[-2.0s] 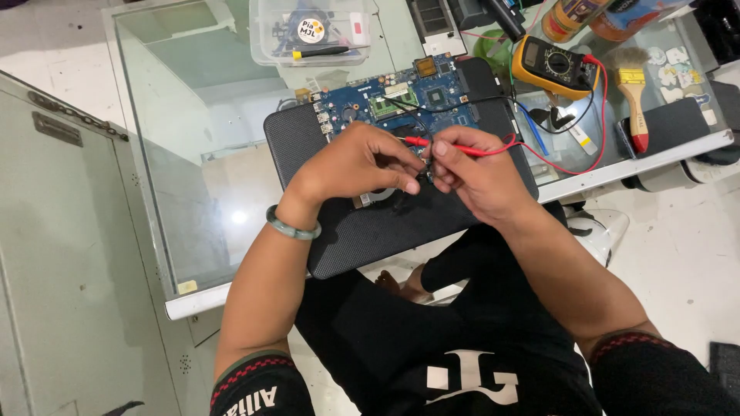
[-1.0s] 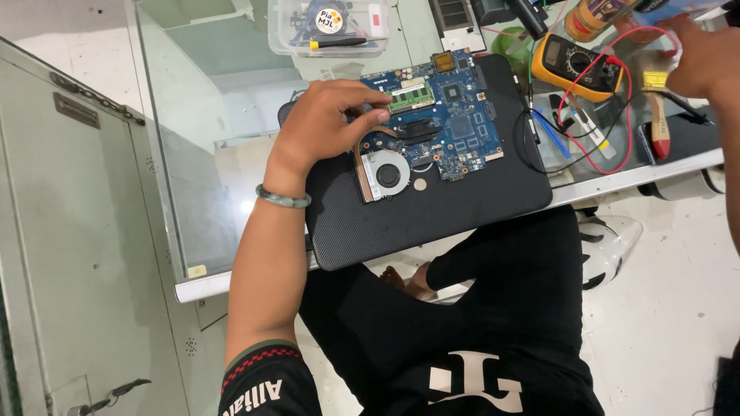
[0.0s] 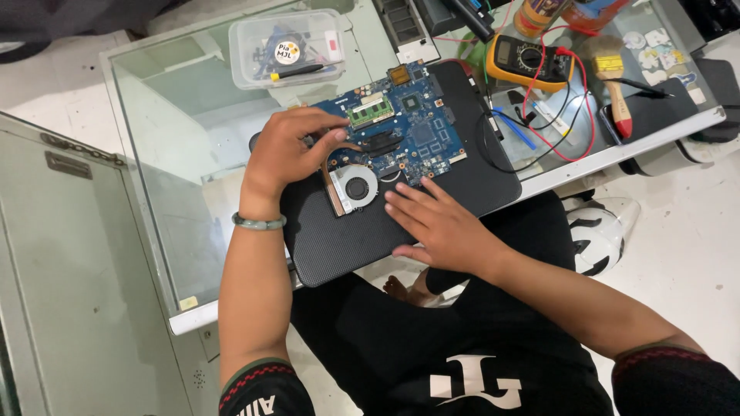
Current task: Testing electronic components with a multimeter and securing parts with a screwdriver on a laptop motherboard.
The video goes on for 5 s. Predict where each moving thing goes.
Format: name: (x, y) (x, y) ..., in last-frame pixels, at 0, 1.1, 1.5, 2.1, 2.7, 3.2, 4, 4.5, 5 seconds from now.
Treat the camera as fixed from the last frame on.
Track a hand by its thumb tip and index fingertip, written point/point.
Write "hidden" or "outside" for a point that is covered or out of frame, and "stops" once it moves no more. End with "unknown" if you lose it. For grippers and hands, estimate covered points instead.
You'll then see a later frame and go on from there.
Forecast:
silver coin cell battery: hidden hidden hidden (324, 121) (324, 128) (328, 136) (334, 147) (333, 142) (337, 140)
left hand: (344, 129)/(350, 122) (306, 102)/(314, 91) (288, 107)/(303, 92) (294, 119)/(317, 102) (294, 124)/(316, 105) (294, 127)/(315, 107) (320, 131)/(322, 112) (312, 125)/(322, 111) (335, 136)/(337, 108)
right hand: (391, 253)/(387, 208) (598, 121)/(594, 110) (488, 81)/(481, 75) (330, 115)/(326, 119) (328, 125)/(329, 124) (344, 136)/(340, 144) (356, 159)/(335, 141) (377, 126)/(347, 122) (457, 162)/(448, 158)

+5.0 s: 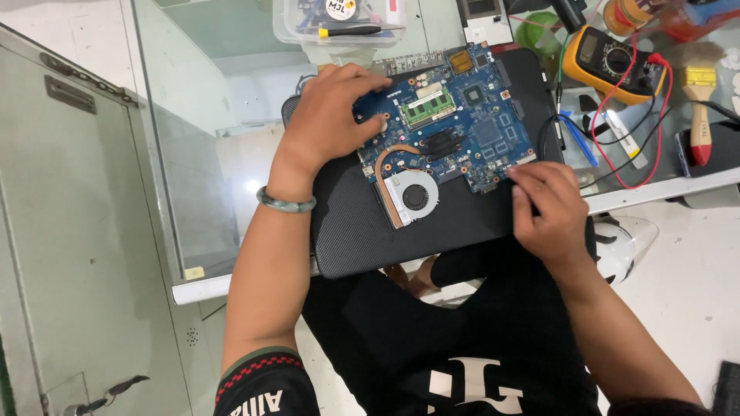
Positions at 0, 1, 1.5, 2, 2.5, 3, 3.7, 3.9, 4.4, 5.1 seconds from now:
left hand: (382, 118)/(391, 85) (381, 127)/(372, 70) (378, 107)/(368, 78) (375, 108)/(367, 83) (374, 113)/(371, 86) (391, 151)/(389, 145) (389, 144)/(385, 143) (388, 143)/(383, 143) (372, 132)/(370, 136) (379, 136)/(373, 148)
right hand: (518, 180)/(508, 173) (512, 182)/(504, 171) (519, 194)/(506, 184) (504, 163)/(499, 154) (460, 150)/(457, 146) (459, 152)/(458, 147) (462, 153)/(463, 152) (462, 150)/(465, 150) (463, 145)/(459, 144) (463, 143)/(457, 140)

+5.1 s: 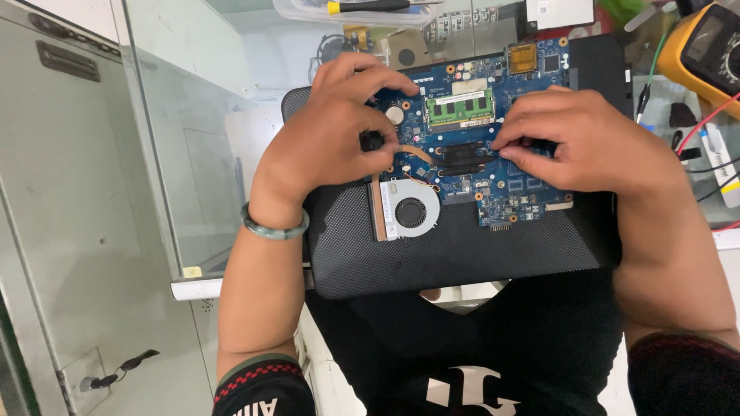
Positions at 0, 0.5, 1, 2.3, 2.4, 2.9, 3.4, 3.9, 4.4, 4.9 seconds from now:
blue laptop motherboard with fan: (461, 144) (462, 144) (464, 146) (438, 159) (439, 159) (454, 158) (463, 152) (468, 148) stops
black screwdriver with yellow cap: (373, 6) (373, 6) (373, 6) (364, 29) (387, 34) outside (628, 25) (631, 67) (617, 58) (649, 17)
left hand: (398, 140)/(391, 153) (403, 150)/(400, 152) (406, 151)/(397, 151) (376, 98)/(378, 78) (378, 97)/(380, 78) (380, 97)/(380, 80) (381, 100)/(388, 76) (384, 97)/(390, 72) (384, 97)/(391, 73) (386, 99)/(393, 78)
right hand: (504, 152)/(497, 148) (504, 149)/(496, 146) (506, 151)/(482, 148) (366, 32)/(368, 28) (382, 41)/(383, 36) outside outside/(639, 7) (662, 29)/(651, 40) (621, 44)/(608, 52) (642, 14)/outside

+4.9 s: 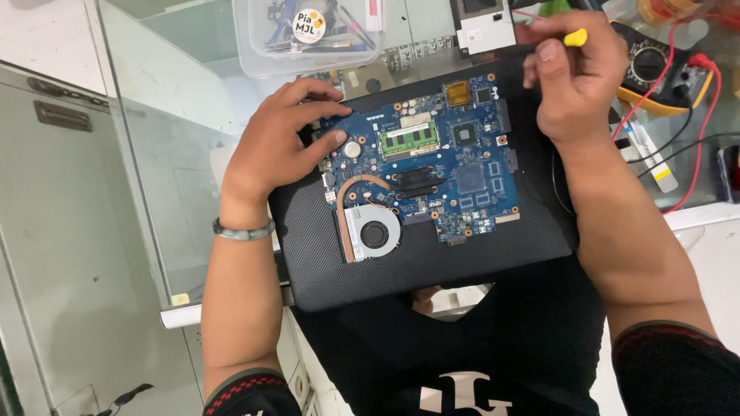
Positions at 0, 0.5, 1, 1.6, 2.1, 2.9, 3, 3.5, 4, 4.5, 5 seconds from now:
black screwdriver with yellow cap: (553, 49) (518, 64) (483, 147) (429, 171) (428, 166) (413, 174) (413, 174) (402, 180) (405, 169) (403, 174) (408, 170)
left hand: (343, 132)/(349, 113) (341, 133)/(348, 116) (345, 132)/(349, 115) (343, 126)/(347, 116) (344, 127)/(346, 114) (357, 133)/(362, 120) (376, 154)/(387, 136) (403, 169)/(419, 169) (410, 177)/(412, 157) (407, 179)/(408, 164) (391, 158)/(410, 166)
right hand: (544, 48)/(533, 31) (513, 66)/(510, 59) (467, 137)/(479, 140) (434, 174)/(428, 158) (427, 167)/(423, 155) (396, 187)/(404, 169) (395, 188)/(404, 170) (401, 172)/(403, 183) (408, 167)/(401, 157) (395, 180)/(406, 165) (403, 172)/(412, 169)

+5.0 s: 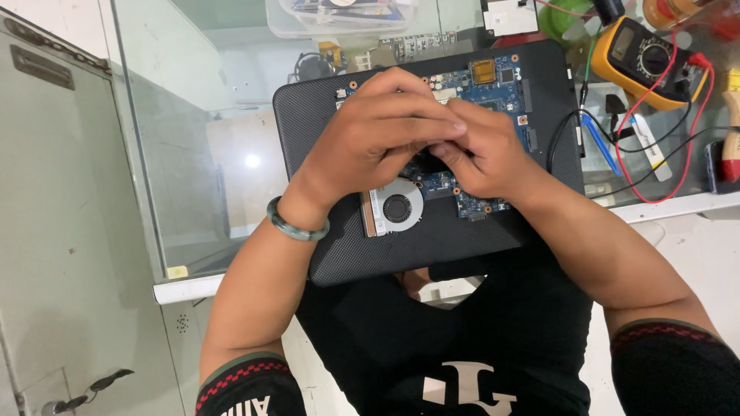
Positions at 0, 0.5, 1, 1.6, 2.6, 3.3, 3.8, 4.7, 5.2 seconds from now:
left hand: (434, 125)/(460, 130) (441, 132)/(467, 122) (448, 142)/(462, 106) (441, 137)/(466, 116) (453, 150)/(470, 118) (454, 158)/(467, 136) (449, 154)/(466, 133) (451, 145)/(470, 116) (448, 145)/(465, 115)

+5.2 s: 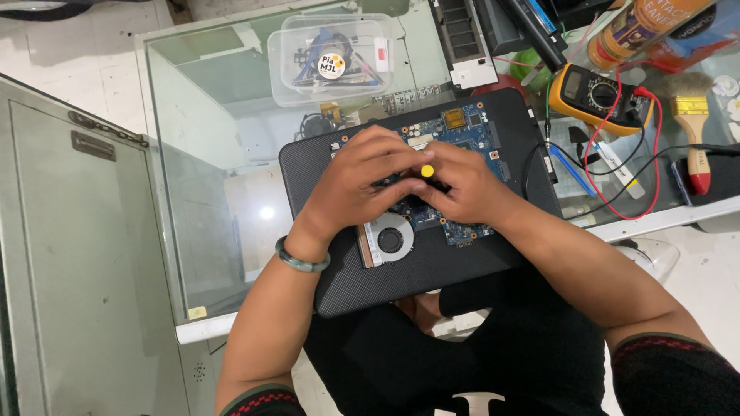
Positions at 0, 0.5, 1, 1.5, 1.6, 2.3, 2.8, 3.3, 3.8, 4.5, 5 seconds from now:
black screwdriver with yellow cap: (422, 172) (447, 150) (487, 129) (491, 127) (490, 126) (479, 128) (482, 129) (498, 122) (504, 120) (501, 120) (509, 118)
left hand: (423, 181)/(431, 155) (398, 181)/(404, 171) (406, 186)/(404, 181) (359, 137)/(361, 138) (332, 119)/(334, 121) (248, 128)/(247, 131) (241, 122)/(250, 126) (250, 129)/(254, 123) (244, 126)/(252, 117) (245, 127)/(251, 119) (245, 132)/(255, 125)
right hand: (408, 181)/(420, 184) (431, 158)/(422, 154) (464, 134)/(451, 127) (468, 133)/(469, 131) (468, 132)/(468, 131) (459, 134)/(460, 132) (458, 138)/(460, 132) (474, 129)/(474, 121) (480, 128)/(480, 118) (475, 127)/(476, 119) (482, 125)/(482, 117)

